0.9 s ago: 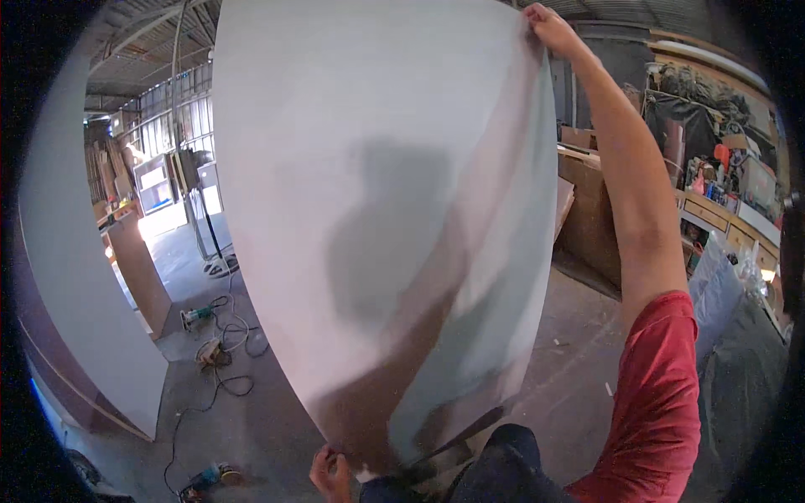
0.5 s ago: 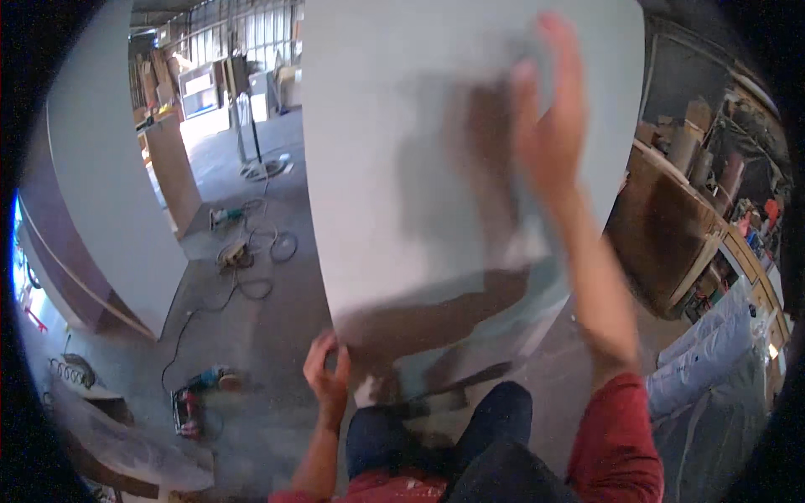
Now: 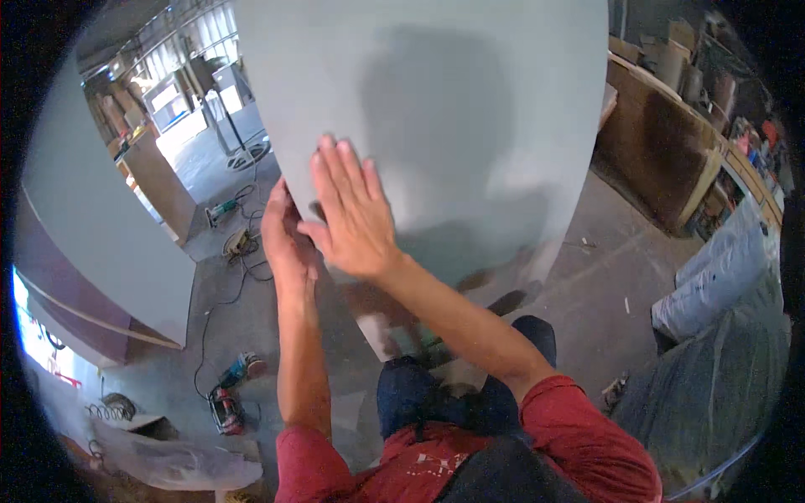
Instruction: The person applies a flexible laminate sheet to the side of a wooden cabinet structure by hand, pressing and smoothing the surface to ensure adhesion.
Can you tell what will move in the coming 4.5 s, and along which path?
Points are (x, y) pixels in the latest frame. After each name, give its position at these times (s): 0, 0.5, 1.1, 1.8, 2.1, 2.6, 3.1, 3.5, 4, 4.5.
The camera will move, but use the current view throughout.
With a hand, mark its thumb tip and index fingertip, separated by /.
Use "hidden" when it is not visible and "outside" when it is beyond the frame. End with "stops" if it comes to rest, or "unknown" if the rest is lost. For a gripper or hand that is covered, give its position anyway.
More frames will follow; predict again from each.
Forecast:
large pale grey laminate sheet: (434, 138) (421, 145) (423, 140) (435, 127) (430, 137) (422, 140) (414, 139) (415, 136) (428, 119) (432, 116)
left hand: (286, 191)/(297, 169) (272, 222)/(293, 191) (272, 204)/(290, 184) (328, 178)/(317, 166) (318, 183)/(300, 177) (333, 181)/(316, 171) (326, 186)/(310, 175) (327, 185)/(310, 178) (311, 183)/(309, 174) (299, 191)/(295, 181)
right hand: (303, 230)/(315, 158) (302, 253)/(297, 198) (350, 165)/(395, 100) (350, 219)/(379, 147) (447, 151)/(507, 106) (533, 131)/(581, 126) (545, 123)/(586, 113) (485, 137)/(537, 119) (332, 232)/(339, 176) (504, 138)/(548, 106)

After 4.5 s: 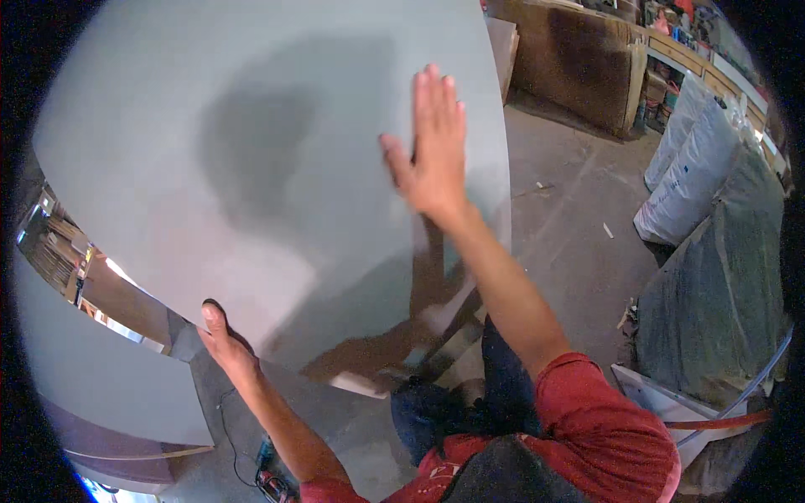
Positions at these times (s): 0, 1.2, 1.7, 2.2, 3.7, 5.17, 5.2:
large pale grey laminate sheet: (289, 163) (265, 210) (268, 220) (276, 216) (234, 237) (268, 300) (268, 300)
left hand: (205, 305)/(206, 287) (219, 292)/(227, 265) (219, 289)/(222, 262) (214, 295)/(216, 266) (211, 303)/(231, 268) (232, 312)/(216, 278) (238, 310)/(222, 276)
right hand: (382, 143)/(418, 80) (280, 351)/(265, 301) (283, 348)/(264, 308) (432, 132)/(476, 101) (212, 254)/(183, 195) (523, 350)/(517, 350) (524, 358)/(522, 355)

